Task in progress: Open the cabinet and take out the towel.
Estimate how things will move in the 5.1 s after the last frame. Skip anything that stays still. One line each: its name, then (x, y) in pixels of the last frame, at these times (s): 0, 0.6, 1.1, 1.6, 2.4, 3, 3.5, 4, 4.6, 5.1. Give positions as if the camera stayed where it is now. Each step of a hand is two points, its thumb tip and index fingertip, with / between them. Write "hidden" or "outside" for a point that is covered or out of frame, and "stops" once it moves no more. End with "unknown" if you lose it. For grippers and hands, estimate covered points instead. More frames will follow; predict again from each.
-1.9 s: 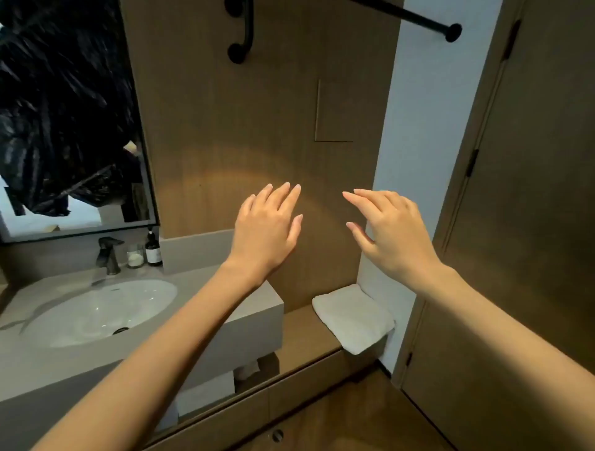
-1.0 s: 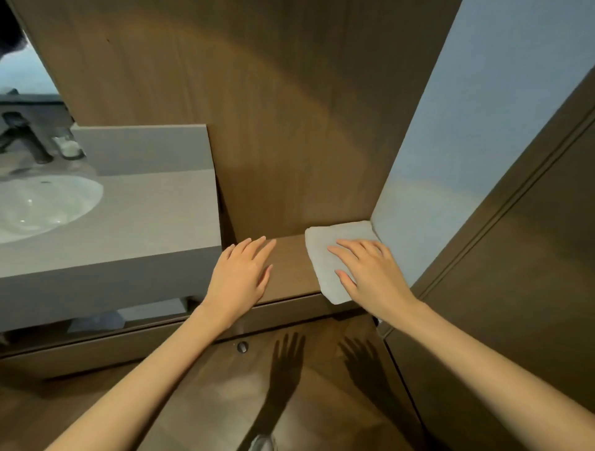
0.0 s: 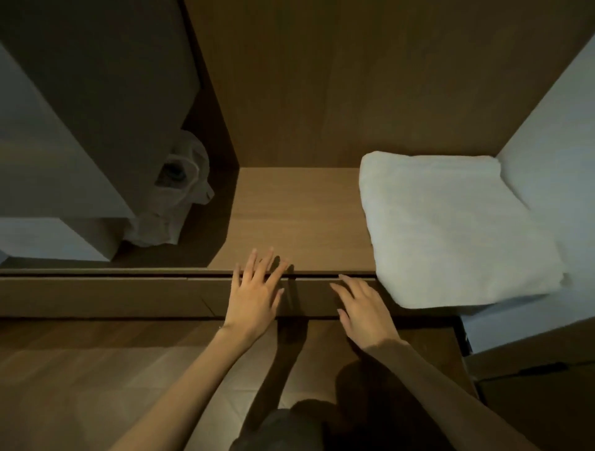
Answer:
wooden flip-down cabinet door: (321, 298) (327, 309) (349, 361) (344, 366) (337, 372) stops
white towel: hidden hidden (334, 278) (334, 278) (334, 278) (334, 280) (329, 305) (344, 348) (334, 359) (351, 339)
left hand: (283, 289)/(286, 257) (279, 318)/(288, 281) (272, 372)/(296, 350) (259, 424)/(287, 374) (299, 360)/(291, 330) (295, 349)/(292, 329) (322, 324)/(309, 286) (310, 304)/(317, 297) (314, 336)/(314, 318) (310, 350)/(321, 313)
right hand: (336, 305)/(330, 278) (331, 312)/(332, 286) (341, 379)/(329, 359) (352, 408)/(323, 374) (327, 318)/(322, 298) (315, 302)/(317, 295) (343, 308)/(337, 301) (362, 356)/(371, 350) (344, 365)/(340, 341) (383, 361)/(370, 354)

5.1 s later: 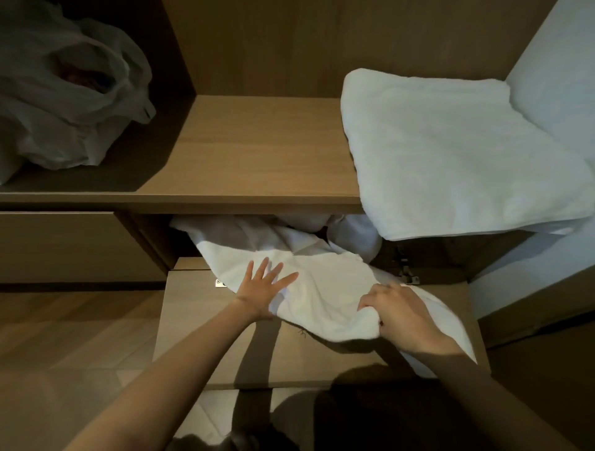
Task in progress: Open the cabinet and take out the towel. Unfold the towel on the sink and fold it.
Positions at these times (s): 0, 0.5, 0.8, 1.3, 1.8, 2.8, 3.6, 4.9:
white towel: (330, 293) (320, 294) (311, 292) (329, 249) hidden hidden hidden hidden
left hand: (281, 313)/(295, 268) (263, 298)/(282, 271) (267, 299)/(280, 282) (242, 235)/(272, 213) unknown
right hand: (369, 316)/(353, 309) (300, 336)/(317, 284) (314, 339)/(317, 307) (361, 281)/(352, 247) unknown

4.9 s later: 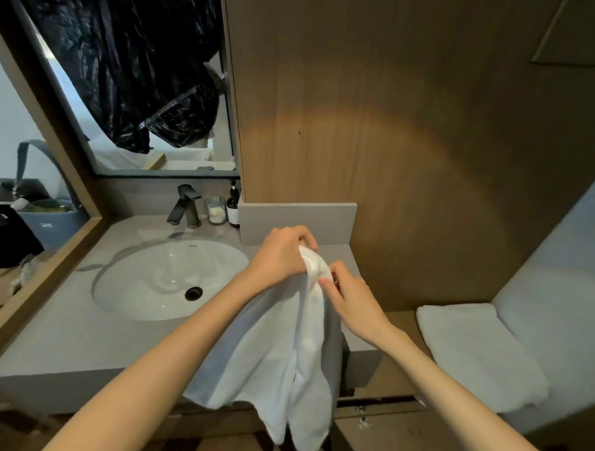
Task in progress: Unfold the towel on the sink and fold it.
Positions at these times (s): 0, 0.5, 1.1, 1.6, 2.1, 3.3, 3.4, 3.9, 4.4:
white towel: (277, 349) (294, 336) (274, 344) (211, 376) (257, 360) (279, 272) (281, 257) (285, 261) (291, 297)
left hand: (306, 260)/(315, 247) (272, 317)/(265, 319) (288, 261)/(271, 262) (248, 274)/(228, 276) (296, 256)/(262, 258) (185, 170)/(209, 161) (185, 163)/(208, 151) (210, 189)/(224, 179) (231, 265)/(242, 255)
right hand: (319, 278)/(324, 284) (350, 243)/(344, 250) (366, 303)/(364, 289) (376, 304)/(366, 312) (314, 290)/(319, 292) (376, 188)/(373, 171) (368, 174)/(366, 157) (352, 203)/(347, 188) (339, 272)/(333, 266)

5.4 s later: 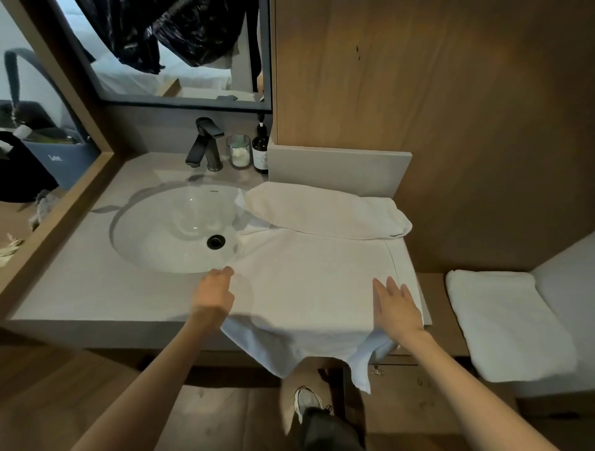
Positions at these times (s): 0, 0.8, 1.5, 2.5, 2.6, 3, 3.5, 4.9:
white towel: (316, 274) (308, 283) (305, 287) (315, 277) (315, 276) (326, 278) (323, 280) (329, 266)
left hand: (221, 291)/(229, 273) (219, 314)/(203, 329) (200, 321)/(206, 327) (348, 301)/(344, 279) (349, 301)/(344, 278) (352, 302)/(347, 277) (350, 309)/(348, 281) (279, 240)/(287, 213)
right hand: (386, 301)/(378, 275) (388, 306)/(375, 275) (382, 306)/(375, 275) (398, 319)/(386, 284) (404, 314)/(405, 294) (435, 321)/(441, 315) (438, 328)/(437, 326) (393, 223)/(392, 221)

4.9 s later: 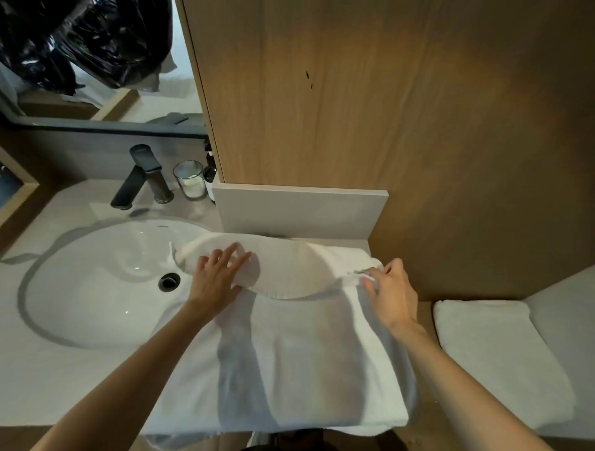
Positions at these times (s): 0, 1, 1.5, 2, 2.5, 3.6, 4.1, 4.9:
white towel: (288, 330) (275, 241) (273, 200) (283, 143) (282, 226) (287, 320) (282, 323) (282, 328)
left hand: (230, 296)/(241, 261) (151, 113)/(159, 102) (123, 14)/(142, 14) outside (124, 30)/(142, 26) (157, 366)/(166, 349) (137, 361)/(140, 355) (134, 369)/(134, 368)
right hand: (365, 278)/(365, 274) (415, 110)/(406, 104) (452, 31)/(445, 19) outside (466, 68)/(459, 69) (390, 357)/(384, 359) (397, 365)/(393, 361) (405, 398)/(407, 394)

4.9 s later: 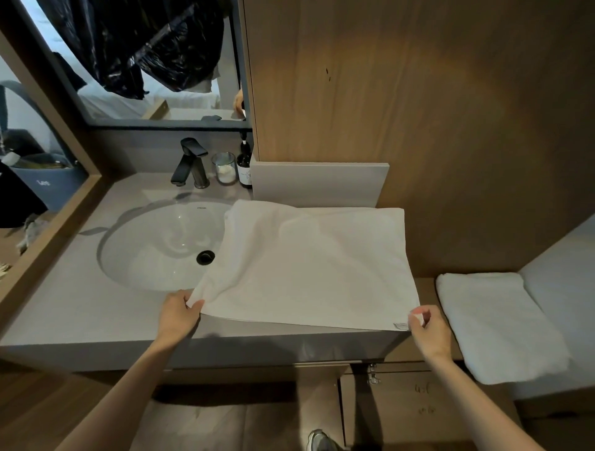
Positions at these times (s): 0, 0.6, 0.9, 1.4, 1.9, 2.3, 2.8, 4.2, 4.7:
white towel: (311, 268) (312, 266) (313, 264) (316, 267) (315, 265) (312, 257) (350, 378) (302, 318) (306, 285)
left hand: (200, 300)/(198, 301) (210, 297)/(198, 320) (209, 304)/(196, 321) (210, 305)/(196, 313) (206, 291)/(205, 305) (170, 223)/(181, 226) (59, 250)/(79, 242) (188, 234)/(190, 243) (203, 219)/(204, 218)
right hand: (412, 317)/(414, 315) (412, 307)/(417, 303) (419, 303)/(425, 301) (417, 313)/(429, 316) (414, 305)/(411, 317) (471, 241)/(457, 243) outside (434, 243)/(427, 248) (404, 217)/(400, 224)

